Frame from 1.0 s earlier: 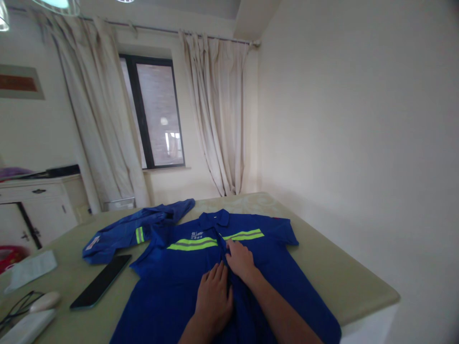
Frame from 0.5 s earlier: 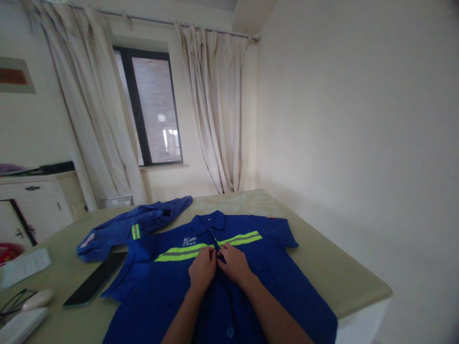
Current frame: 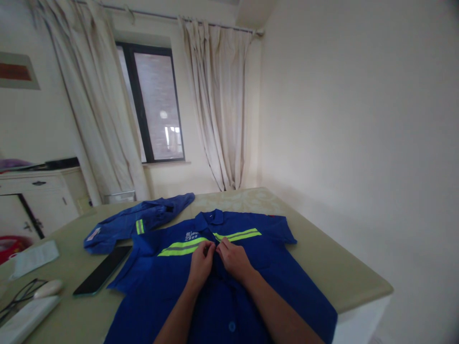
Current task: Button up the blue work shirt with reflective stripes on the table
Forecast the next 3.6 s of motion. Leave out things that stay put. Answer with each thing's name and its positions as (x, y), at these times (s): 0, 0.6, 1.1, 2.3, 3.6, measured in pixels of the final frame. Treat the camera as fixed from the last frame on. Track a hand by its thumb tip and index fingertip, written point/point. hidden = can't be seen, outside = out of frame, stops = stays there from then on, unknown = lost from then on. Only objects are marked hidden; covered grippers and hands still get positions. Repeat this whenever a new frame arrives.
blue short-sleeved work shirt with reflective stripes: (218, 275) (219, 276) (226, 281) (217, 285) (234, 276)
left hand: (214, 244)/(215, 247) (214, 249)/(219, 248) (226, 286)/(231, 272) (209, 245)/(214, 244) (227, 279)/(233, 283)
right hand: (218, 250)/(218, 252) (221, 249)/(220, 249) (221, 245)/(218, 245) (215, 250)/(214, 252) (264, 224)/(261, 218)

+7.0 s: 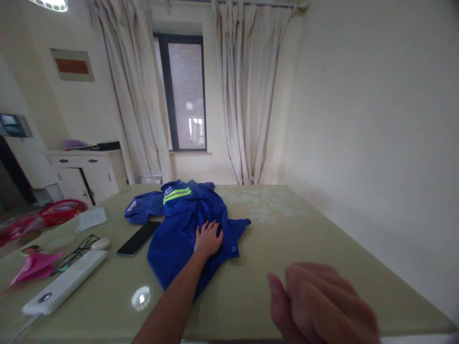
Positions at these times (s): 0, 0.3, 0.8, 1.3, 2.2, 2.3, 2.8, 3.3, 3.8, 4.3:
blue short-sleeved work shirt with reflective stripes: (189, 233) (189, 231) (192, 234) (225, 249) (249, 266) (253, 271) (241, 266) (245, 258) (240, 256) (235, 256)
left hand: (223, 230)/(220, 224) (222, 231)/(221, 224) (227, 236)/(227, 230) (259, 282)/(265, 275) (230, 247)/(234, 244) (237, 254)/(241, 253) (199, 217)/(210, 209) (231, 237)/(230, 224) (233, 239)/(229, 227) (228, 232)/(224, 221)
right hand: (271, 275)/(295, 325) (256, 265)/(273, 291) (252, 263)/(263, 284) (266, 242)/(261, 234) unknown

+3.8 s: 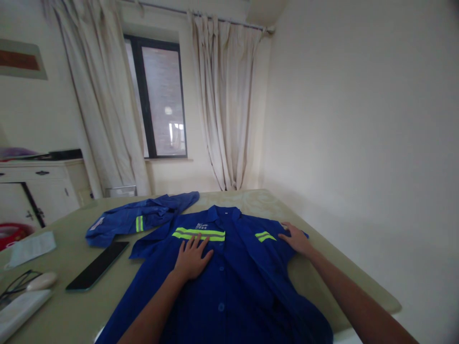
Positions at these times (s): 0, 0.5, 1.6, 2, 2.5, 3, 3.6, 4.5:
blue short-sleeved work shirt with reflective stripes: (221, 268) (215, 268) (224, 265) (231, 259) (223, 241) (231, 250) (230, 254) (225, 237)
left hand: (212, 251)/(209, 237) (207, 243)/(203, 231) (220, 292)/(221, 270) (227, 259)/(224, 243) (250, 267)/(241, 245) (228, 247)/(226, 235) (217, 257)/(222, 247) (223, 252)/(226, 239)
right hand: (278, 233)/(279, 224) (295, 250)/(291, 243) (265, 254)/(262, 242) (244, 242)/(245, 232) (252, 227)/(250, 225) (256, 241)/(261, 236) (296, 236)/(281, 227) (235, 261)/(230, 245)

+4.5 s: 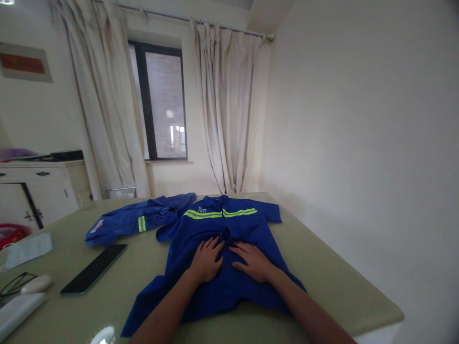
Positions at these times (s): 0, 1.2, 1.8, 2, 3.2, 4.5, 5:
left hand: (222, 257)/(225, 243) (218, 257)/(216, 264) (220, 259)/(223, 258) (225, 272)/(224, 262) (223, 268)/(227, 268) (219, 257)/(223, 257) (218, 257)/(222, 258)
right hand: (233, 265)/(229, 249) (226, 253)/(224, 256) (222, 263)/(219, 246) (233, 242)/(231, 240) (225, 253)/(228, 258) (229, 255)/(222, 256) (222, 261)/(220, 254)

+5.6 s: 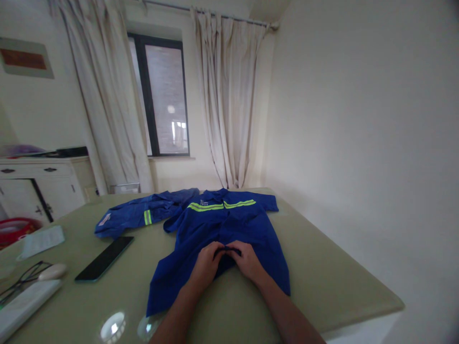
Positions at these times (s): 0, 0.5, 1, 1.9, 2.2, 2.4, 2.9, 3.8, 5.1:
left hand: (223, 250)/(227, 250) (224, 252)/(226, 251) (225, 251)/(227, 252) (225, 247)/(222, 259) (222, 244)/(223, 246) (221, 251)/(220, 251) (227, 261)/(233, 255) (229, 249)/(233, 245) (230, 251)/(234, 248)
right hand: (228, 250)/(222, 248) (229, 251)/(224, 248) (229, 248)/(228, 245) (227, 253)/(229, 250) (232, 241)/(231, 249) (238, 236)/(234, 242) (236, 258)/(233, 245) (234, 245)/(232, 238) (231, 252)/(232, 241)

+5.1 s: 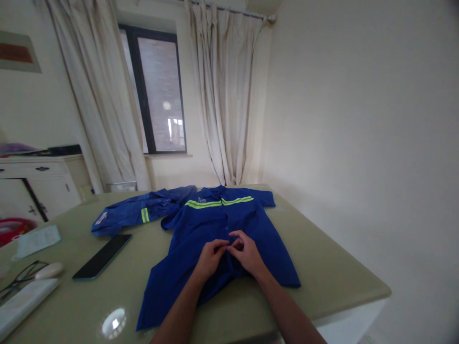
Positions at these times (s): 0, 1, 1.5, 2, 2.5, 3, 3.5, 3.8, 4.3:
left hand: (227, 246)/(231, 243) (223, 242)/(223, 237) (224, 237)/(225, 240) (225, 242)/(226, 238) (225, 241)/(227, 239) (227, 246)/(228, 242) (228, 249)/(229, 250) (227, 248)/(231, 248) (225, 250)/(230, 247)
right hand: (228, 247)/(229, 236) (232, 246)/(230, 246) (236, 246)/(229, 246) (236, 245)/(229, 249) (236, 247)/(230, 244) (240, 240)/(238, 246) (239, 239)/(237, 237) (234, 246)/(230, 244) (232, 246)/(229, 250)

